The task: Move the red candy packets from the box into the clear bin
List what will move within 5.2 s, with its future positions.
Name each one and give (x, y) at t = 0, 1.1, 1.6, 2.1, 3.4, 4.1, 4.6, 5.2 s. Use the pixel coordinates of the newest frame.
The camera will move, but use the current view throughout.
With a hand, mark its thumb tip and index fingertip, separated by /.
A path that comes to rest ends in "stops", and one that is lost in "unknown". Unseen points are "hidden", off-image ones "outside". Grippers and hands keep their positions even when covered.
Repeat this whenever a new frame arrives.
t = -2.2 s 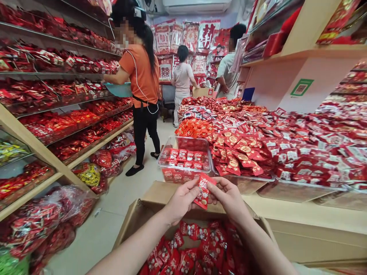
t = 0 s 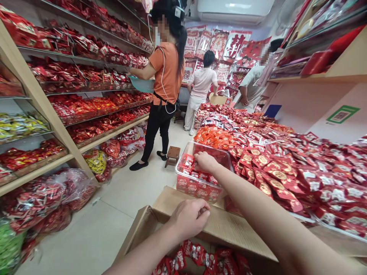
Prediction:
red candy packet: hidden hidden hidden hidden (230, 224) (229, 223) (226, 223) (216, 205)
left hand: (207, 211)/(210, 212) (207, 211)/(210, 212) (208, 210)/(211, 211) (211, 211)/(212, 211) (246, 249)/(232, 202) (243, 231)/(238, 221) (235, 223)/(231, 225) (206, 190)/(208, 197)
right hand: (195, 167)/(196, 158) (203, 168)/(204, 164) outside unknown

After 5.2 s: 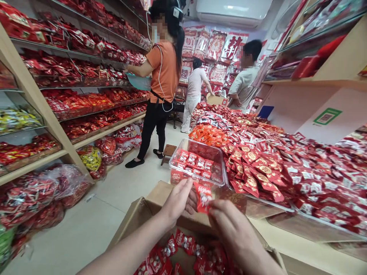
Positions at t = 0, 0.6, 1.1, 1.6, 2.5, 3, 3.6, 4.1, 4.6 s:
left hand: (196, 183)/(198, 190) (190, 191)/(191, 192) (191, 194)/(193, 194) (192, 194)/(193, 194) (193, 195)/(194, 195) (209, 157)/(208, 154) (200, 164)/(197, 160) stops
right hand: (215, 215)/(207, 212) (206, 165)/(205, 167) (205, 170)/(206, 169) (197, 163)/(201, 161) (202, 167)/(204, 165) (200, 163)/(202, 161) stops

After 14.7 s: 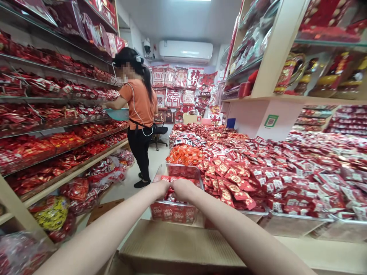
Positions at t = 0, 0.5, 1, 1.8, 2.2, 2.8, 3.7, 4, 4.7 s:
red candy packet: hidden hidden hidden (205, 258) (206, 268) (198, 244) hidden hidden hidden

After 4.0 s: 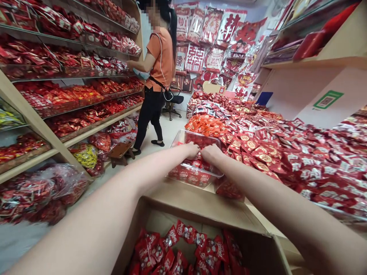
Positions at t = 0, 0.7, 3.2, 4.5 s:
left hand: (199, 158)/(199, 155) (193, 161)/(197, 153) (200, 203)/(216, 198) (205, 210)/(207, 203)
right hand: (202, 153)/(203, 155) (206, 161)/(204, 154) (180, 249)/(179, 241) (210, 213)/(206, 210)

